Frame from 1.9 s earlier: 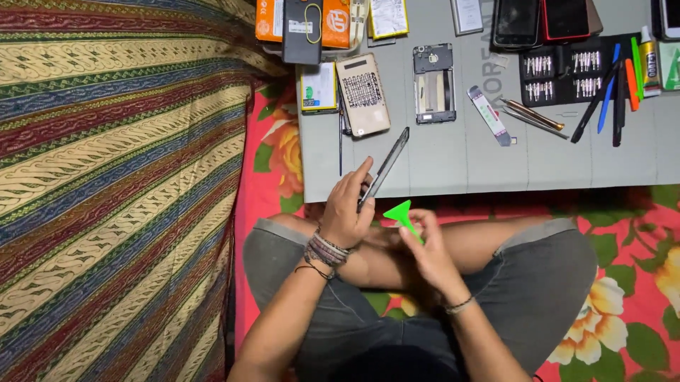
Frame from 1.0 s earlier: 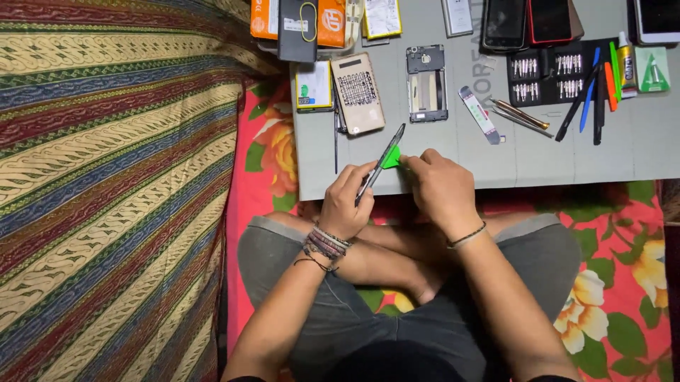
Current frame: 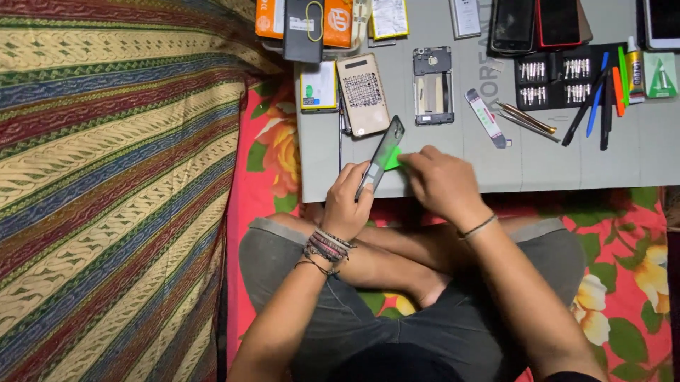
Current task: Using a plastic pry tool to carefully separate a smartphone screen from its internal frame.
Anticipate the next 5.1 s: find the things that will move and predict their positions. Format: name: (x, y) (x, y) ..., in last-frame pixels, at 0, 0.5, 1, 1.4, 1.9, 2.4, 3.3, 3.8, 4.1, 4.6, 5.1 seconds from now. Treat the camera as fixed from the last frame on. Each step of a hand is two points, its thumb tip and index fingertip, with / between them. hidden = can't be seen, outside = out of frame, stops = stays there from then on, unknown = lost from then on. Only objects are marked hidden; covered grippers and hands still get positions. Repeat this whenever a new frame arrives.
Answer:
smartphone screen panel: (380, 157) (381, 157) (380, 157) (379, 158) (378, 157) (356, 154) (367, 167) (370, 167) (364, 164) (370, 167) (371, 166)
wide green plastic pry tool: (398, 160) (397, 162) (397, 165) (402, 162) (401, 166) (424, 178) (399, 175) (400, 178) (403, 185) (387, 171) (387, 166)
left hand: (366, 185)/(375, 164) (367, 183)/(375, 162) (367, 185)/(374, 164) (364, 184)/(374, 166) (364, 181)/(372, 163) (332, 176)/(342, 160) (356, 184)/(359, 170) (359, 188)/(364, 174) (354, 184)/(357, 171) (358, 187)/(363, 174) (360, 188)/(366, 173)
right hand: (413, 171)/(406, 161) (411, 174)/(403, 163) (411, 176)/(402, 169) (414, 170)/(406, 165) (411, 174)/(406, 170) (426, 184)/(422, 174) (412, 188)/(398, 175) (411, 190)/(405, 187) (417, 195)/(408, 188) (399, 181)/(394, 179) (400, 177)/(392, 172)

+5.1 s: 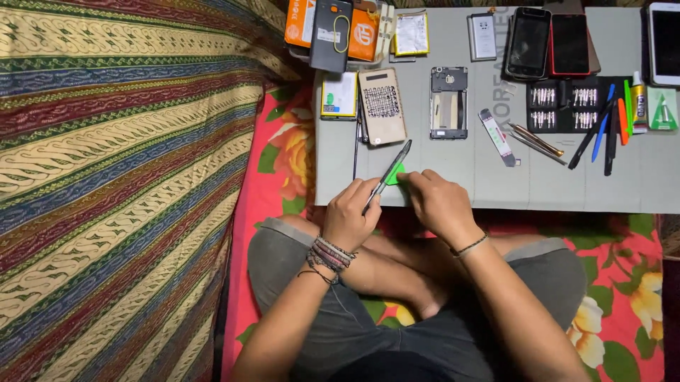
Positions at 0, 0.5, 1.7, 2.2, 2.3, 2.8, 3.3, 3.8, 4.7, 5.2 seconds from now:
right hand: (414, 188)/(405, 182) (421, 180)/(411, 169) (416, 183)/(407, 175) (416, 186)/(406, 177) (414, 186)/(404, 177) (414, 185)/(404, 176) (409, 185)/(399, 177) (418, 189)/(408, 183) (420, 189)/(416, 185) (419, 178)/(411, 177)

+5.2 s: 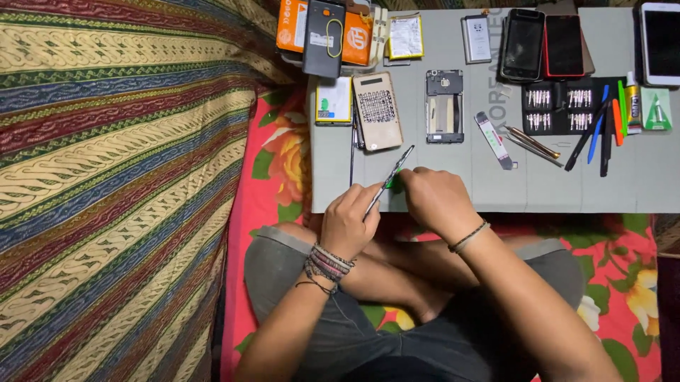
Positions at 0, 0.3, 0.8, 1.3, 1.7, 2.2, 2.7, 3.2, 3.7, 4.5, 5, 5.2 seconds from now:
smartphone screen panel: (389, 180) (387, 179) (385, 180) (381, 182) (380, 178) (380, 179) (380, 178) (378, 178) (373, 175) (372, 178) (372, 178) (375, 186)
wide green plastic pry tool: (394, 181) (402, 183) (392, 179) (395, 179) (390, 183) (384, 187) (388, 189) (386, 187) (419, 204) (435, 202) (422, 201) (413, 196)
left hand: (375, 202)/(383, 187) (373, 201)/(380, 185) (373, 201)/(380, 187) (371, 202)/(376, 187) (369, 199)/(374, 184) (370, 201)/(375, 185) (370, 200)/(373, 185) (369, 200)/(372, 186) (357, 193)/(365, 184) (350, 189)/(354, 180) (358, 197)/(361, 188) (364, 202)/(367, 193)
right hand: (418, 185)/(409, 183) (418, 197)/(410, 187) (410, 187)/(402, 181) (411, 195)/(403, 181) (408, 192)/(399, 186) (403, 195)/(394, 190) (404, 205)/(396, 189) (405, 198)/(392, 186) (419, 211)/(413, 185) (435, 210)/(430, 187) (424, 207)/(416, 191) (423, 201)/(410, 191)

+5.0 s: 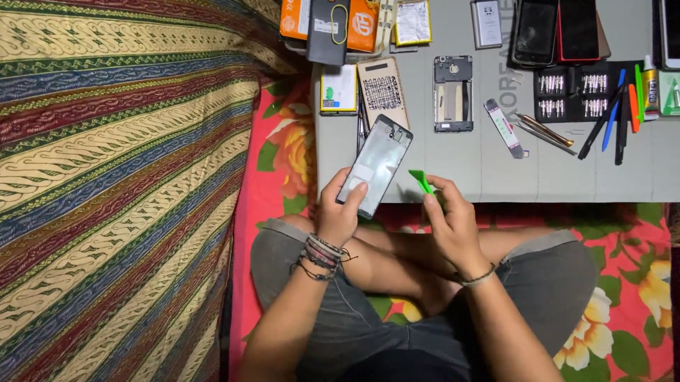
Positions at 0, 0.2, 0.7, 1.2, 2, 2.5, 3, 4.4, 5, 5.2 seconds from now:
smartphone screen panel: (376, 166) (380, 173) (382, 170) (382, 170) (395, 175) (413, 182) (469, 172) (534, 138) (524, 132) (524, 132)
wide green plastic pry tool: (427, 189) (419, 184) (408, 189) (412, 190) (445, 162) stops
orange plastic pry tool: (634, 108) (634, 108) (634, 108) (634, 108) (634, 108) (634, 108) (634, 108) (643, 129) (637, 149) (639, 148)
left hand: (362, 185)/(365, 175) (368, 190)/(371, 181) (370, 192)/(373, 179) (370, 193)/(374, 178) (384, 195)/(387, 182) (399, 201)/(407, 184) (451, 194)/(460, 179) (520, 159)/(521, 148) (507, 158)/(510, 141) (506, 158)/(508, 141)
right hand: (430, 194)/(421, 179) (428, 189)/(415, 178) (415, 192)/(408, 195) (417, 194)/(405, 198) (448, 170)/(446, 157) (585, 153)/(601, 137) (634, 145)/(659, 130) (642, 146)/(643, 143) (637, 155)/(653, 143) (638, 160)/(650, 147)

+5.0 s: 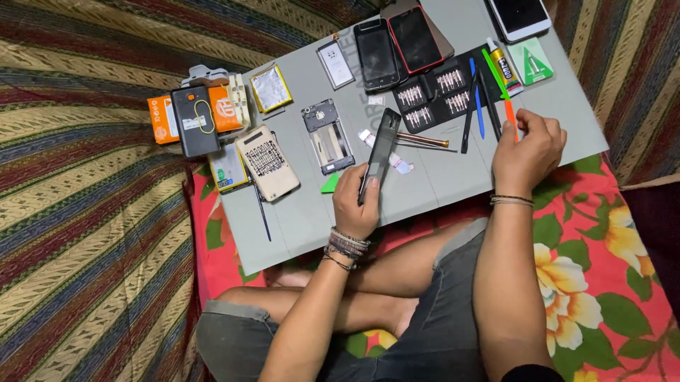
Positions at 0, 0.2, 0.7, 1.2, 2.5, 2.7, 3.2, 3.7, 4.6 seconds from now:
smartphone screen panel: (379, 155) (378, 155) (360, 162) (302, 223) (288, 214) (289, 213) (289, 212) (287, 211) (283, 213)
orange plastic pry tool: (512, 121) (515, 119) (529, 126) (347, 209) (319, 193) (319, 207) (318, 213) (316, 213) (318, 228)
left hand: (374, 182)/(371, 166) (373, 182)/(369, 167) (357, 189)/(352, 174) (300, 249)/(292, 214) (296, 248)/(283, 210) (296, 247)/(284, 209) (297, 248)/(285, 208) (294, 247)/(282, 209) (289, 245)/(275, 207)
right hand: (511, 128)/(517, 114) (516, 131)/(519, 117) (527, 136)/(528, 125) (341, 214)/(338, 210) (314, 204)/(319, 196) (316, 218)/(318, 210) (316, 223)/(317, 215) (320, 228)/(320, 221) (322, 241)/(320, 234)

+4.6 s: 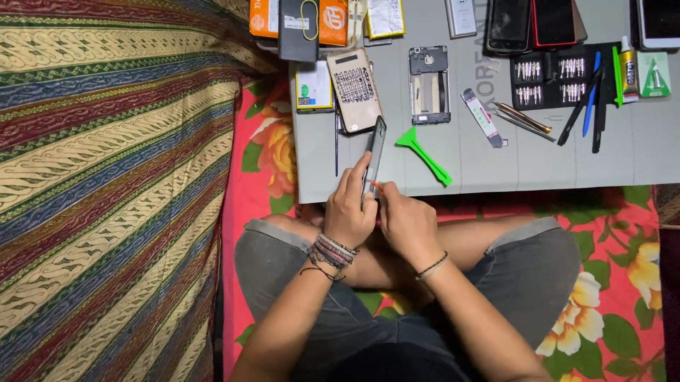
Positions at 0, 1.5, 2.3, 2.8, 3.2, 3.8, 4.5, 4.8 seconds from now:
smartphone screen panel: (374, 160) (375, 159) (371, 160) (373, 161) (313, 143) (315, 138) (333, 146) (347, 164)
orange plastic pry tool: (378, 188) (385, 163) (379, 201) (383, 202) (413, 143) (416, 102) (430, 130) (393, 165)
gold phone back cover: (355, 90) (355, 90) (355, 90) (355, 90) (355, 90) (383, 87) (398, 84) (398, 84)
left hand: (367, 196)/(370, 151) (366, 193)/(368, 150) (363, 190)/(364, 147) (363, 190)/(365, 149) (317, 173)/(292, 141) (316, 164)/(293, 134) (327, 173)/(316, 144) (335, 184)/(337, 156)
right hand: (389, 202)/(386, 194) (391, 175)/(392, 170) (384, 215)/(383, 207) (385, 211)/(384, 202) (406, 148)/(410, 143) (413, 110)/(417, 110) (410, 129)/(419, 120) (393, 172)/(391, 163)

